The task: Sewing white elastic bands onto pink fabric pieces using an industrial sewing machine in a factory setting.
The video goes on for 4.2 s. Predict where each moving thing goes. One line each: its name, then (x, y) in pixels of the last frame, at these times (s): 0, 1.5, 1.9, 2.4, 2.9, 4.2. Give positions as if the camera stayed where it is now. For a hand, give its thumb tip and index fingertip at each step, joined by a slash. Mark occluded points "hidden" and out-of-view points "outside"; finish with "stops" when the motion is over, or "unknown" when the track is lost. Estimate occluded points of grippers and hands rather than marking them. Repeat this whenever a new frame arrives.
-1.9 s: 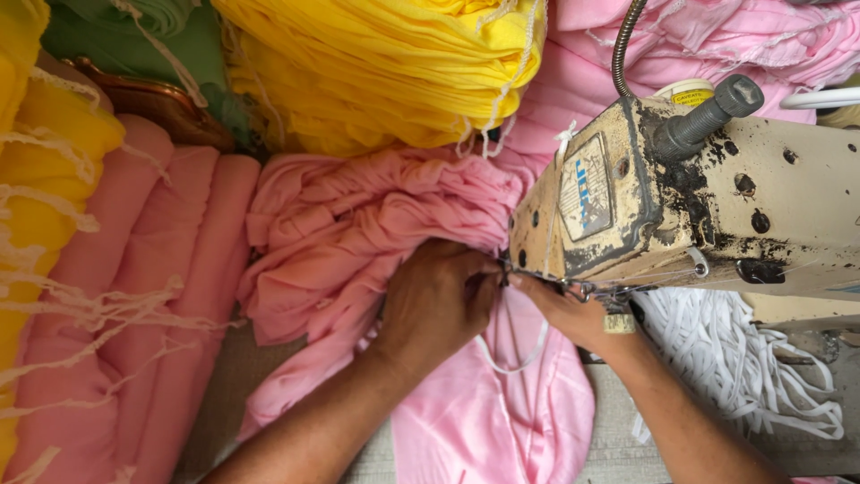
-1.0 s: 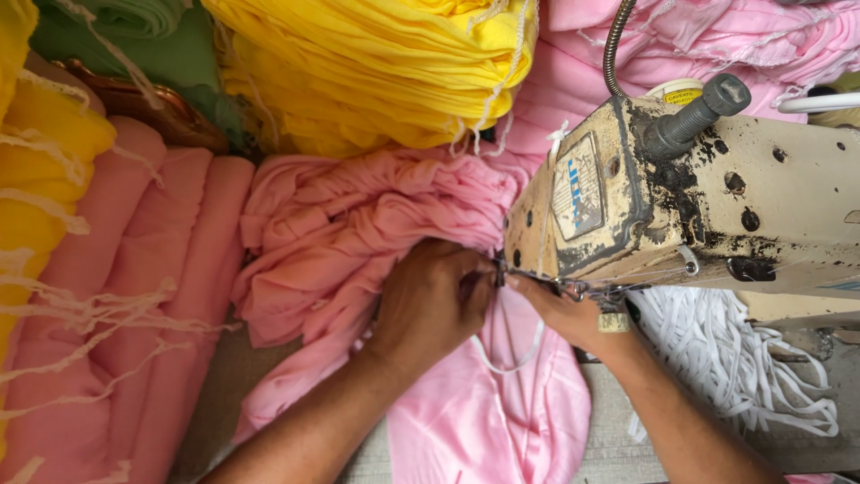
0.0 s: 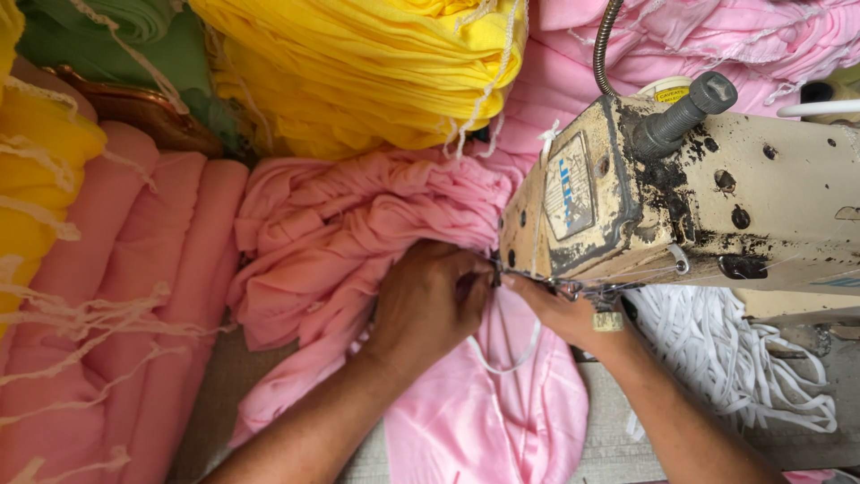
pink garment piece: (484, 403) (527, 443) (529, 447) (531, 438) (491, 439) (441, 416)
white elastic band: (504, 370) hidden hidden hidden (524, 348) (500, 336)
green thread snips: hidden (606, 297) (596, 273) hidden hidden hidden
left hand: (482, 289)/(488, 274) (548, 356)/(516, 281) (546, 365)/(516, 296) (540, 358)/(519, 293) (513, 339)/(512, 301) (490, 331)/(503, 317)
right hand: (512, 293)/(522, 247) (568, 275)/(596, 280) (582, 290)/(598, 286) (602, 266)/(611, 240) (571, 289)/(596, 291) (538, 314)/(541, 288)

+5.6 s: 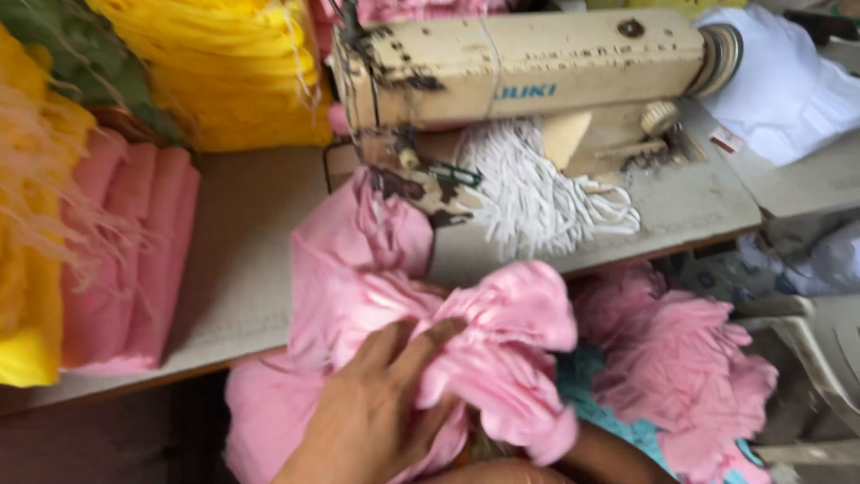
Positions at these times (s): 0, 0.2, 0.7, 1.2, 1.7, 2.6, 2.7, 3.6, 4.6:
pink garment piece: (356, 255) (356, 255) (353, 261) (341, 239) (278, 248) (296, 267) (283, 250) (283, 225) (310, 266)
bunch of pink garments: (490, 343) (572, 348) (628, 307) stops
white elastic band: hidden hidden (371, 207) hidden hidden hidden hidden hidden (381, 236)
left hand: (458, 396)/(458, 319) (436, 393)/(432, 329) (352, 287)/(351, 271) (381, 307)/(363, 252) (367, 207)/(367, 196) (407, 353)/(381, 347) (395, 274)/(346, 317) (323, 190)/(339, 179) (403, 348)/(417, 303)
right hand: (515, 365)/(513, 320) (661, 332)/(657, 312) (686, 294)/(689, 280) (401, 244)/(396, 236) (372, 326)/(387, 320) (412, 305)/(404, 302) (406, 302)/(399, 305) (386, 225)/(375, 226) (418, 305)/(411, 261)

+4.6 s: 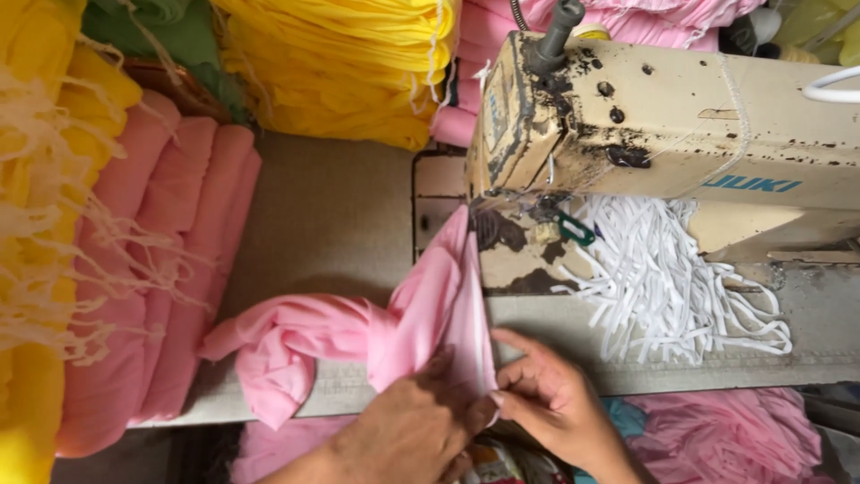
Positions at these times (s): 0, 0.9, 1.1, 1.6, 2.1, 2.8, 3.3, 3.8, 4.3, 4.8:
pink garment piece: (376, 329) (339, 300) (340, 275) (371, 264) (366, 301) (360, 312) (344, 276) (368, 327) (367, 313) (349, 317)
white elastic band: (476, 316) (449, 343) (449, 300) (466, 309) (483, 318) (472, 317) (465, 316) hidden hidden hidden
white cigarette: hidden hidden hidden hidden hidden hidden hidden (576, 295) (576, 295) (525, 257)
left hand: (471, 459)/(496, 397) (441, 310)/(475, 282) (441, 265)/(455, 244) (417, 348)/(431, 313) (447, 403)/(441, 389) (444, 345)/(485, 316) (444, 284)/(460, 257) (480, 439)/(506, 364) (452, 339)/(469, 310) (449, 316)/(444, 301)
right hand: (495, 398)/(494, 334) (477, 370)/(463, 365) (477, 316)/(462, 314) (468, 325)/(460, 300) (502, 387)/(494, 405) (473, 424)/(463, 420) (479, 323)/(467, 320) (488, 419)/(471, 393) (483, 411)/(474, 403) (508, 291)/(517, 277)

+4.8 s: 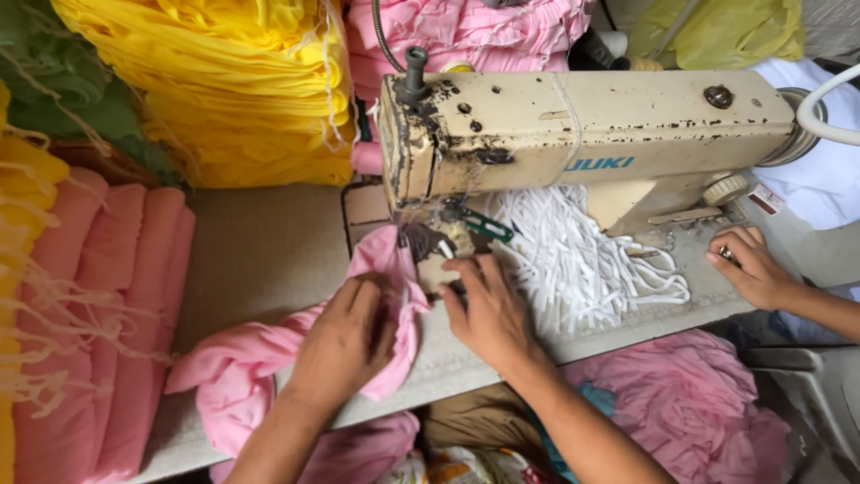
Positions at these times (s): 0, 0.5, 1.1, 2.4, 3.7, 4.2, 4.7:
pink garment piece: (302, 336) (289, 345) (300, 344) (317, 323) stops
white cigarette: (447, 251) (523, 251) hidden (585, 209) stops
handful of coins: (727, 253) (727, 253) (727, 253) (755, 252) (729, 244) (723, 240) (716, 235)
brown coin purse: (107, 164) (107, 164) (107, 164) hidden (224, 183) (213, 172) (213, 172)
left hand: (391, 315)/(385, 303) (394, 329)/(391, 311) (393, 330)/(391, 314) (181, 172)/(159, 161) (223, 154)/(230, 138) (171, 162)/(175, 149) (164, 153)/(168, 145)
right hand: (442, 286)/(447, 272) (531, 268)/(534, 252) (664, 247)/(676, 241) (761, 251)/(766, 236) (724, 240)/(735, 236) unknown

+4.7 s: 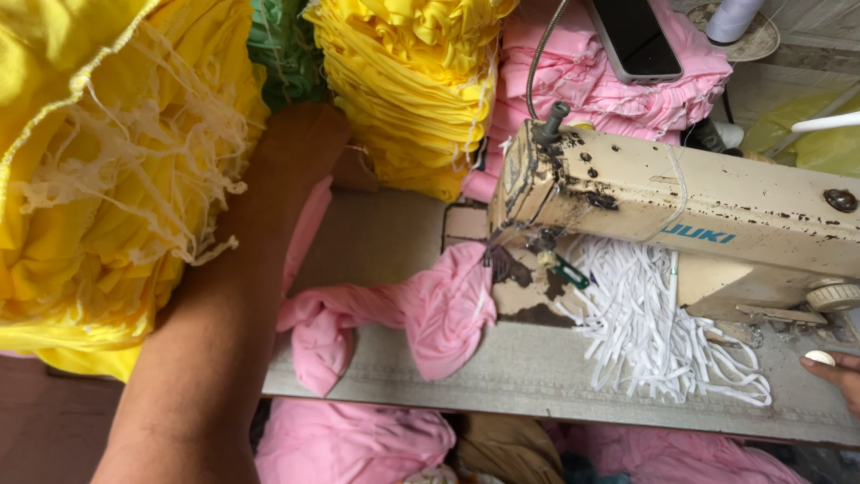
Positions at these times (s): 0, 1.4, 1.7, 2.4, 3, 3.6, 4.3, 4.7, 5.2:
pink garment piece: (396, 309) (396, 309) (396, 309) (396, 309) (396, 309) (396, 309) (396, 309) (396, 309) (430, 333)
handful of coins: (820, 358) hidden hidden (386, 171) hidden hidden hidden hidden hidden
brown coin purse: (352, 168) (352, 172) (349, 172) (331, 166) (325, 161) (319, 159) (317, 157) (315, 157) (309, 158)
left hand: (321, 145)/(325, 140) (329, 127)/(338, 96) (360, 176)/(338, 151) (345, 192)/(329, 155) (342, 192)/(314, 170) (324, 190)/(309, 150) (323, 194)/(290, 139) (327, 177)/(301, 142) (460, 299)/(471, 283)

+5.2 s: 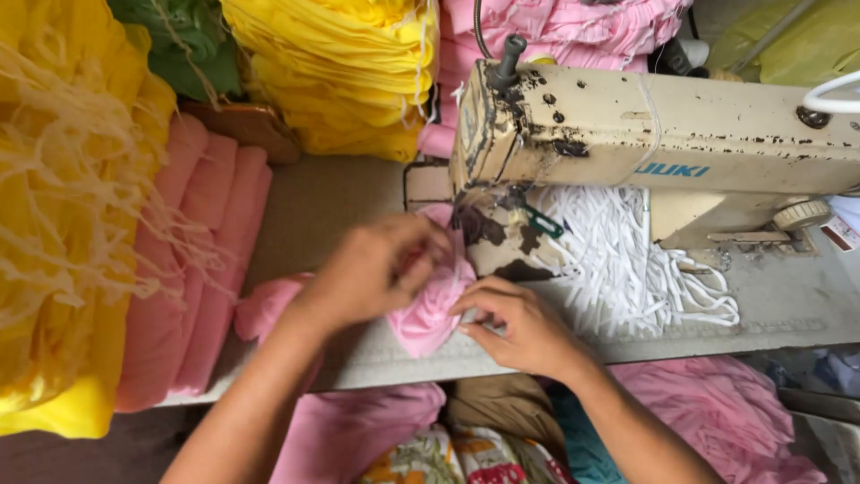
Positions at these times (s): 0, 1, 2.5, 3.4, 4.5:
pink garment piece: (410, 302) (368, 304) (370, 285) (367, 264) (357, 225)
left hand: (436, 266)/(446, 248) (439, 296)/(443, 269) (468, 311)/(433, 316) (440, 303)/(464, 281) (415, 453)/(431, 438)
right hand: (464, 329)/(454, 317) (473, 382)/(464, 374) (474, 376)/(462, 365) (465, 328)/(456, 320) (442, 410)/(438, 393)

